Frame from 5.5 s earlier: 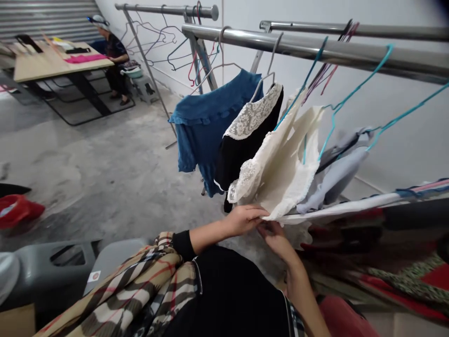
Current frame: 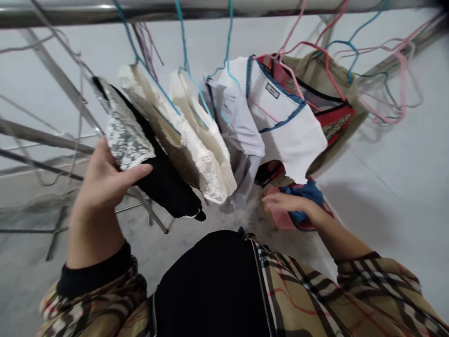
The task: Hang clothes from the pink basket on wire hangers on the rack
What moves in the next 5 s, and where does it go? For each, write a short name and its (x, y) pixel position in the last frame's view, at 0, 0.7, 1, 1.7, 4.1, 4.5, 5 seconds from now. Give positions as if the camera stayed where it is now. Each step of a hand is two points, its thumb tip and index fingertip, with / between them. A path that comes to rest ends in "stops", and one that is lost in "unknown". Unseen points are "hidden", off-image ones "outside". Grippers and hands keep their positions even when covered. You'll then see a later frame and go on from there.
black top with white lace collar: (144, 159) (119, 180) (121, 186) (139, 166) (301, 209) stops
cream lace top: (184, 150) (184, 150) (184, 150) (184, 150) (193, 151) (186, 172) (154, 178)
left hand: (160, 174)/(138, 131) (134, 182)/(133, 173) (137, 188)/(143, 182) (133, 183)/(143, 174) (212, 153)/(185, 133) (181, 149)/(164, 152) (167, 155)/(157, 162)
right hand: (266, 206)/(266, 202) (117, 183)/(124, 183) (116, 181)/(128, 179) (140, 186)/(146, 171) (289, 164)/(284, 163) (219, 185)/(205, 167) (166, 175)/(161, 168)

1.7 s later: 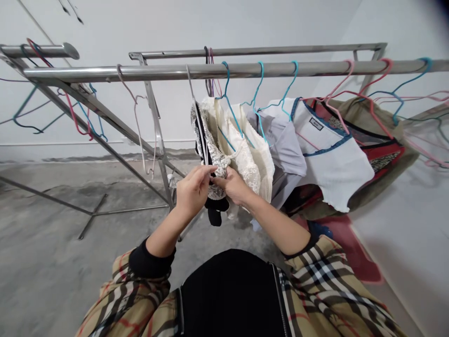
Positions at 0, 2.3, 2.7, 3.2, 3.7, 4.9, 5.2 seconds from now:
black top with white lace collar: (210, 164) (348, 232) stops
cream lace top: (237, 150) (252, 160) (249, 173) (235, 170) (237, 168) (283, 201) (305, 221)
left hand: (208, 174)/(216, 169) (266, 163)/(246, 146) (247, 155)/(230, 156) (237, 158)/(228, 162) (244, 174)/(243, 173) (289, 212)/(288, 213) (309, 199)/(295, 188)
right hand: (209, 178)/(211, 169) (332, 188)/(325, 186) (272, 189)/(260, 173) (236, 171)/(227, 168) (239, 161)/(237, 164) (289, 233)/(287, 200) (305, 238)/(301, 225)

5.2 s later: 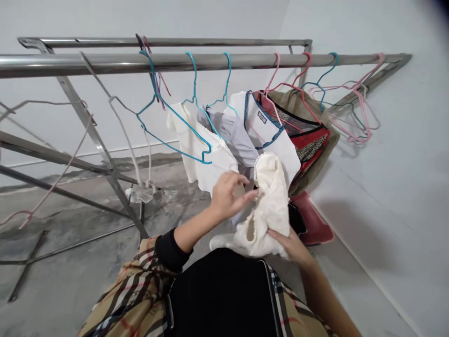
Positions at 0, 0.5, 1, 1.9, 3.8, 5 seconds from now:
cream lace top: (265, 213) (448, 178) (303, 208) (300, 220) hidden hidden
cream sleeveless top: (207, 157) (209, 148) (210, 154) (217, 176) (297, 212) (297, 212)
lavender-grey top: (237, 140) (237, 140) (237, 140) (237, 140) (248, 157) (222, 154)
left hand: (259, 195)/(248, 185) (243, 165)/(223, 145) (227, 175)/(228, 179) (221, 188)/(222, 180) (261, 149)/(246, 150) (241, 184)/(243, 173)
right hand: (267, 230)/(264, 216) (413, 193)/(434, 184) (292, 210)/(288, 202) (227, 177)/(225, 175) (282, 178)/(270, 175) (237, 166)/(236, 172)

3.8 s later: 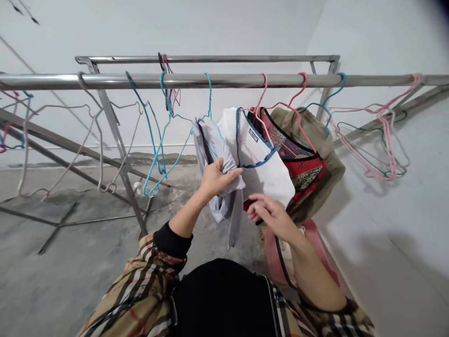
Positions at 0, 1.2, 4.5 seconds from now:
lavender-grey top: (221, 178) (198, 171) (298, 257)
left hand: (241, 170)/(228, 169) (208, 204)/(213, 193) unknown
right hand: (255, 207)/(248, 200) (208, 185)/(210, 190) (306, 210)/(291, 195)

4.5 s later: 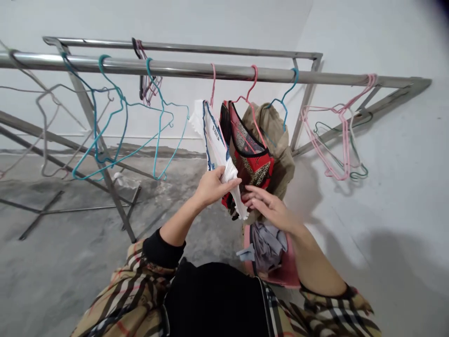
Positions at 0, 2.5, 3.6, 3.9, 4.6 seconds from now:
red patterned top: (247, 157) (236, 155) (226, 181) (228, 177) (223, 185)
right hand: (250, 204)/(243, 189) (277, 236)/(275, 230) (233, 193)/(234, 176) (232, 195)/(233, 179) (226, 195)/(237, 170)

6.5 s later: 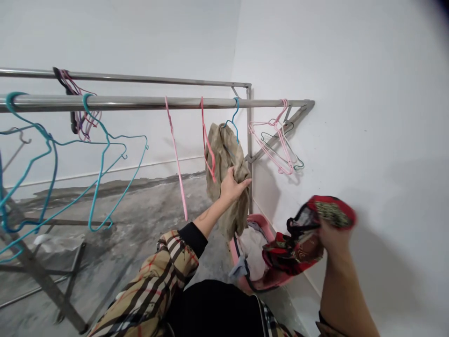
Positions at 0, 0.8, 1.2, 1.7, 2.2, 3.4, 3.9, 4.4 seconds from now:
red patterned top: (309, 239) (262, 256) stops
khaki shirt: (229, 178) (222, 176) (220, 176) (226, 181) (222, 180) (225, 183) (223, 184) (214, 183)
blue wire hanger: (233, 124) (230, 126) (233, 127) (232, 127) (231, 131) (234, 135) (232, 136) (235, 139)
left hand: (250, 179)/(237, 167) (239, 188)/(243, 180) (241, 189)/(246, 181) (248, 193)/(246, 185) (244, 190)/(241, 178) (241, 194)/(237, 183) (237, 191)/(236, 187) (230, 198)/(230, 193)
right hand: (307, 208)/(308, 209) (245, 170)/(242, 175) (246, 171)/(247, 168) (242, 170)/(249, 163) (247, 169)/(243, 173) (240, 182)/(240, 176) (233, 172)/(232, 171) (265, 156)/(256, 165)

